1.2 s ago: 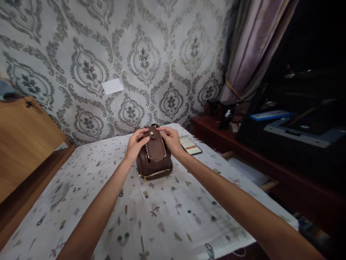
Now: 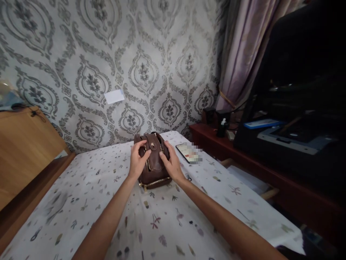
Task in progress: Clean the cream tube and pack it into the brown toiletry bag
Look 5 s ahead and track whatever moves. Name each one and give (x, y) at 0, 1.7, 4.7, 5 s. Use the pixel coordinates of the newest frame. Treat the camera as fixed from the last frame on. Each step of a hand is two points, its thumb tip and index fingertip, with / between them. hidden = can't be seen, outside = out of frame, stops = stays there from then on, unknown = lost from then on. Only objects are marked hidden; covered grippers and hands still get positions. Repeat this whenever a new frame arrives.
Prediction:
left hand: (149, 150)/(146, 142) (144, 133)/(144, 136) unknown
right hand: (161, 152)/(164, 141) (144, 135)/(145, 134) (150, 136)/(148, 132) (152, 138)/(149, 133)

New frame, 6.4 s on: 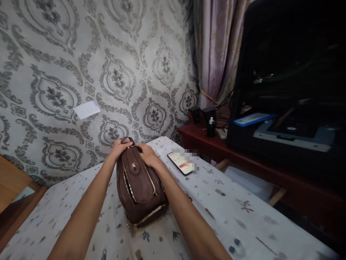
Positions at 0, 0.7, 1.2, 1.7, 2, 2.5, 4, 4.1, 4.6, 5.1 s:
left hand: (133, 143)/(130, 146) (123, 147)/(124, 149) (120, 146)/(120, 149) (119, 146)/(122, 148) (121, 145)/(122, 145) (134, 143)/(131, 145) (121, 149)/(119, 153) (120, 149)/(118, 152) (119, 148)/(120, 149) (133, 148)/(134, 143)
right hand: (135, 151)/(132, 148) (136, 151)/(133, 146) (137, 153)/(134, 147) (137, 152)/(132, 148) (137, 152)/(132, 148) (137, 153)/(132, 148) (142, 164)/(136, 154) (143, 165)/(136, 155) (143, 165)/(137, 155) (142, 169)/(138, 154)

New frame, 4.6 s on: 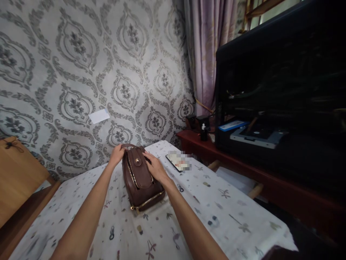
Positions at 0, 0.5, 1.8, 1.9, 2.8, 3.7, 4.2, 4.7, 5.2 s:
left hand: (125, 148)/(127, 149) (138, 147)/(138, 144) (132, 149)/(130, 146) (129, 152)/(129, 149) (128, 149)/(128, 151) (139, 147)/(136, 151) (141, 150)/(138, 153) (128, 154)/(127, 153) (126, 153)/(126, 155)
right hand: (145, 160)/(140, 153) (144, 164)/(141, 152) (145, 165)/(145, 152) (146, 166)/(147, 154) (148, 166)/(146, 156) stops

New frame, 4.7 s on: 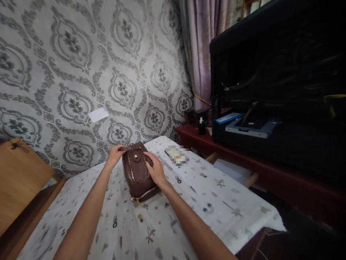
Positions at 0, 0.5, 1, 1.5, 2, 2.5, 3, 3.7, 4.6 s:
left hand: (127, 150)/(127, 149) (125, 150)/(126, 151) (134, 150)/(135, 145) (139, 146)/(136, 149) (141, 149)/(138, 151) (128, 155)/(128, 153) (126, 157)/(127, 156) (130, 160)/(127, 158) (141, 150)/(140, 153)

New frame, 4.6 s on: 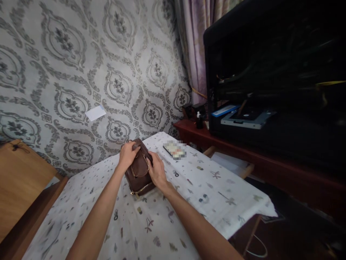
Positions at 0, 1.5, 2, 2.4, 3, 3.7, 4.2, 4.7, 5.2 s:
left hand: (139, 147)/(138, 149) (126, 156)/(126, 152) (124, 153)/(126, 153) (125, 154)/(127, 156) (124, 155)/(127, 154) (140, 169)/(140, 153) (140, 165)/(138, 152) (140, 165)/(138, 151) (139, 172)/(138, 153)
right hand: (148, 159)/(145, 152) (147, 161)/(141, 156) (148, 161)/(141, 156) (148, 161)/(141, 156) (148, 162)/(141, 155) (151, 164)/(145, 150) (144, 168)/(146, 152) (142, 175)/(151, 152) (143, 171)/(151, 152)

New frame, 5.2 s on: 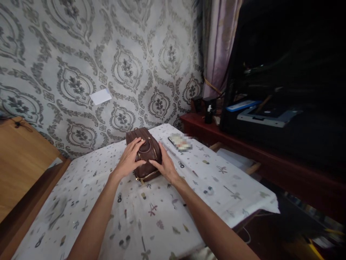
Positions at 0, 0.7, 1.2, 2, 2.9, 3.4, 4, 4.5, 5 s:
left hand: (146, 160)/(146, 141) (134, 142)/(135, 144) (135, 143)/(135, 148) (149, 137)/(147, 137) (147, 138)/(146, 139) (149, 140)/(149, 139) (134, 148)/(136, 145) (131, 151)/(135, 152) (130, 155)/(135, 152)
right hand: (150, 160)/(158, 141) (152, 158)/(159, 142) (152, 158)/(159, 141) (152, 159)/(156, 144) (152, 159)/(152, 146) (152, 159)/(153, 145) (145, 165)/(149, 148) stops

